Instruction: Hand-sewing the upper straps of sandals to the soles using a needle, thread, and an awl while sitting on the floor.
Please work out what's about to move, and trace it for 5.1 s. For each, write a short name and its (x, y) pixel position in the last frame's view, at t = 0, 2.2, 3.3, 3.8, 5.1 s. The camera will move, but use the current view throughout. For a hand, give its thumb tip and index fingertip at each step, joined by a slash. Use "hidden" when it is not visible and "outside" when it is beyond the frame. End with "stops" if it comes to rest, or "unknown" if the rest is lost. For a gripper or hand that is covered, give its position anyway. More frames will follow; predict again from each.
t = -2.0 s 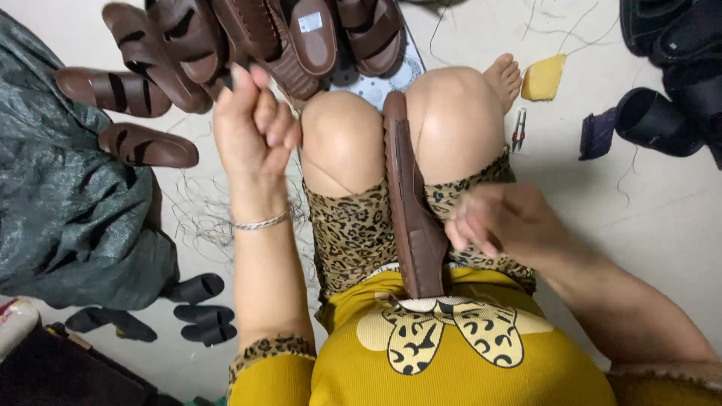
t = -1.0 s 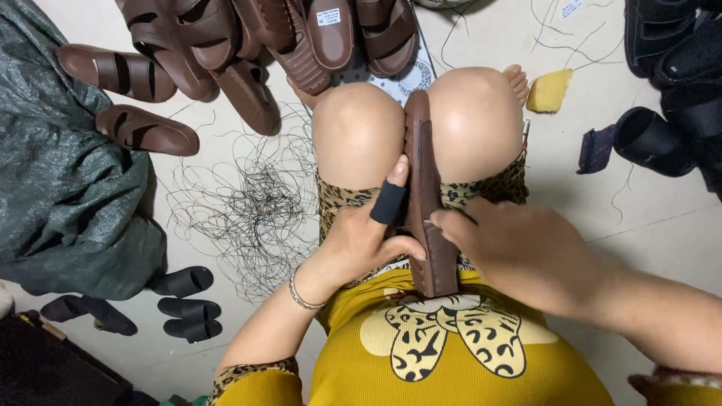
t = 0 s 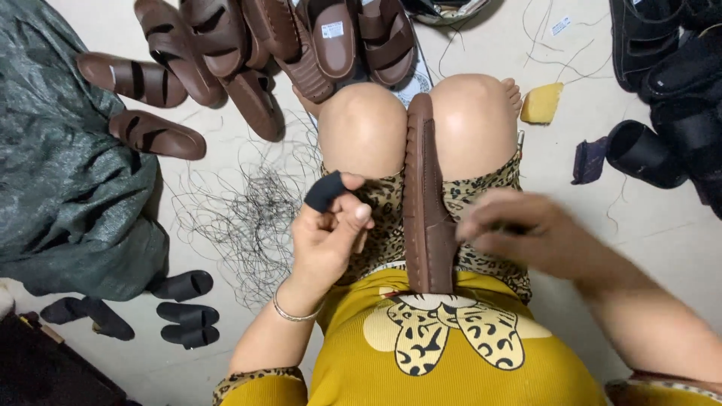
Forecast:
sewing awl: (502, 228) (597, 152) (441, 211) (457, 216) (462, 218)
dark sewing thread: (389, 210) hidden (493, 169) (498, 164) hidden
left hand: (363, 210)/(359, 184) (221, 93)/(209, 119) (413, 239)/(387, 176) (413, 229)/(412, 212) (388, 262)/(405, 259)
right hand: (490, 240)/(475, 229) (560, 149)/(568, 115) (434, 219)/(435, 198) (475, 226)/(457, 198) (436, 219)/(425, 214)

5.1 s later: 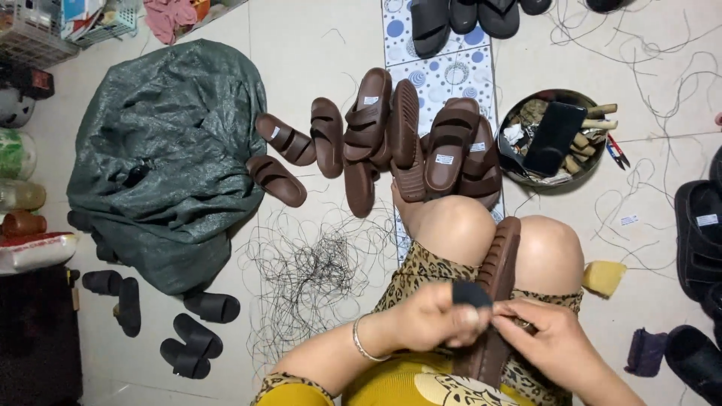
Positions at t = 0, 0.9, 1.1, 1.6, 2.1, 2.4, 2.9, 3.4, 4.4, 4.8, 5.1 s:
sewing awl: (523, 325) (537, 317) (531, 313) (518, 305) (507, 297) (501, 293) (522, 308) (550, 320) hidden hidden (576, 306)
dark sewing thread: hidden (532, 319) (478, 246) (504, 261) (527, 273) (541, 281) (556, 291) (534, 302) (554, 299) (533, 315) (470, 239)
left hand: (475, 316)/(483, 324) (491, 196)/(509, 196) (453, 166)/(471, 179) (483, 316)/(495, 248) (482, 323)/(492, 250) (485, 319)/(483, 242) (475, 294)/(482, 285) (436, 243)/(430, 224) (459, 319)/(440, 321) (510, 196)/(518, 187) (443, 159)/(452, 177)
right hand: (499, 317)/(489, 309) (537, 342)/(520, 337) (575, 281)/(554, 316) (542, 337)/(514, 298) (542, 345)/(508, 302) (501, 301)/(508, 289) (514, 311)/(520, 284) (526, 324)/(520, 313) unknown

